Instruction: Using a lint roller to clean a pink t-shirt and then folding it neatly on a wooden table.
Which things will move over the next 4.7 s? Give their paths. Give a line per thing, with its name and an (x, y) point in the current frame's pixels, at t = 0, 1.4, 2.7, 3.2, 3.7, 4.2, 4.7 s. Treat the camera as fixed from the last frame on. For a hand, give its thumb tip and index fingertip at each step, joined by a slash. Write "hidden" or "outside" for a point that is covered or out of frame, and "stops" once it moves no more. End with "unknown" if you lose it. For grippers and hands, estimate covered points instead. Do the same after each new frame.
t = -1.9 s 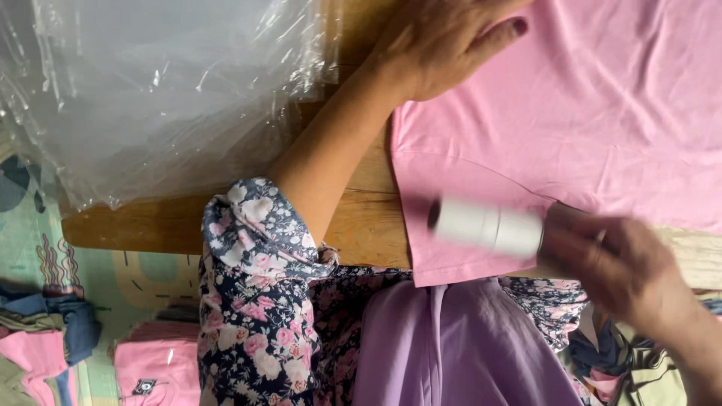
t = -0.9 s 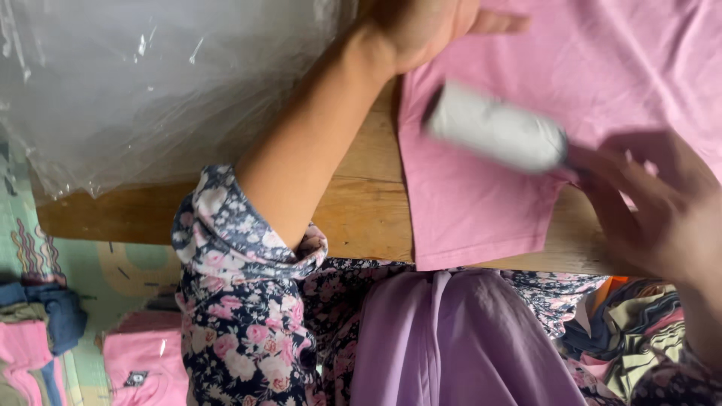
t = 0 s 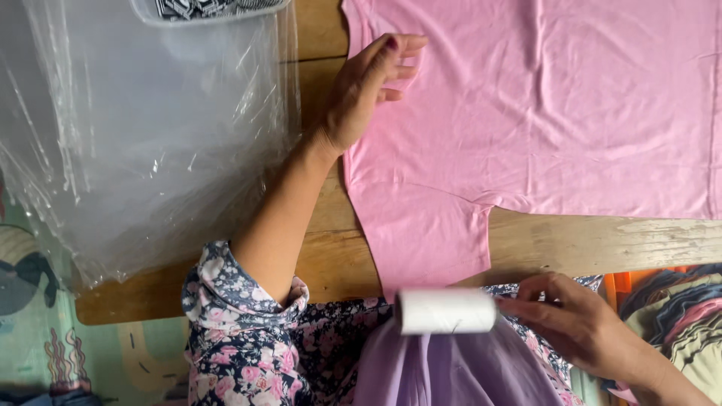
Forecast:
white lint roller: (456, 311) outside outside outside (417, 13) (397, 15) outside
pink t-shirt: (541, 90) (541, 90) (505, 143) (511, 146) (523, 140) stops
left hand: (386, 49)/(421, 41) (407, 98)/(366, 45) (389, 63)/(373, 20) (353, 65)/outside (472, 196)/(463, 116) stops
right hand: (527, 322)/(500, 301) (483, 12)/outside (440, 1)/outside outside (485, 9)/outside (463, 11)/outside outside

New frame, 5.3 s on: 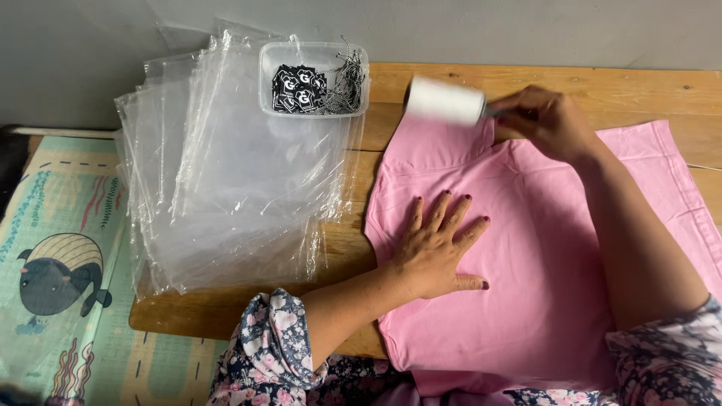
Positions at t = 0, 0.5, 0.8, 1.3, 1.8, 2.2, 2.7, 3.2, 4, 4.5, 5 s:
white lint roller: (453, 103) (475, 64) (465, 111) (526, 136) (646, 104) (700, 112) (610, 194) (564, 264) outside outside outside
left hand: (488, 286)/(486, 218) (486, 286)/(485, 218) (483, 288)/(485, 219) (465, 241)/(467, 189) (465, 244)/(466, 192) (469, 244)/(469, 191) (461, 222)/(452, 174) (489, 281)/(482, 212) (473, 307)/(488, 231) (471, 302)/(484, 227) (472, 285)/(489, 220)
right hand: (488, 119)/(487, 106) (507, 101)/(509, 79) (517, 123)/(503, 107) (571, 167)/(565, 150) (675, 154)/(670, 133) (715, 159)/(718, 140) (642, 239)/(638, 222) (605, 332)/(610, 312) outside outside outside

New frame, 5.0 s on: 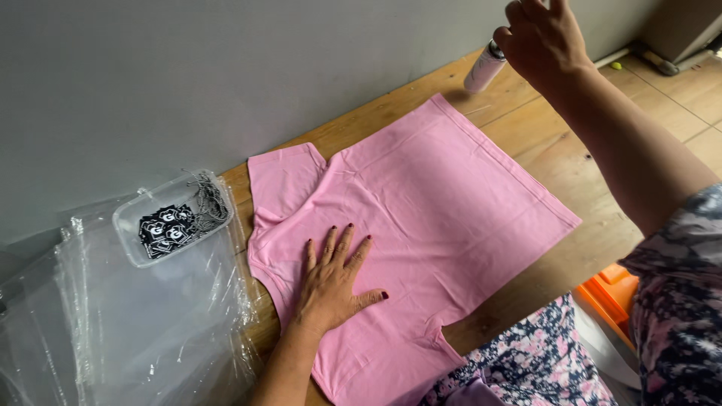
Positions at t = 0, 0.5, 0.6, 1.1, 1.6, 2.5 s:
white lint roller: (486, 67) (464, 60) (458, 58) hidden hidden hidden
pink t-shirt: (406, 231) (406, 231) (406, 231) (406, 231) (409, 239) (410, 209)
left hand: (387, 294)/(369, 237) (384, 292)/(367, 236) (383, 292)/(366, 235) (403, 332)/(393, 273) outside/(401, 394) (316, 265)/(312, 247)

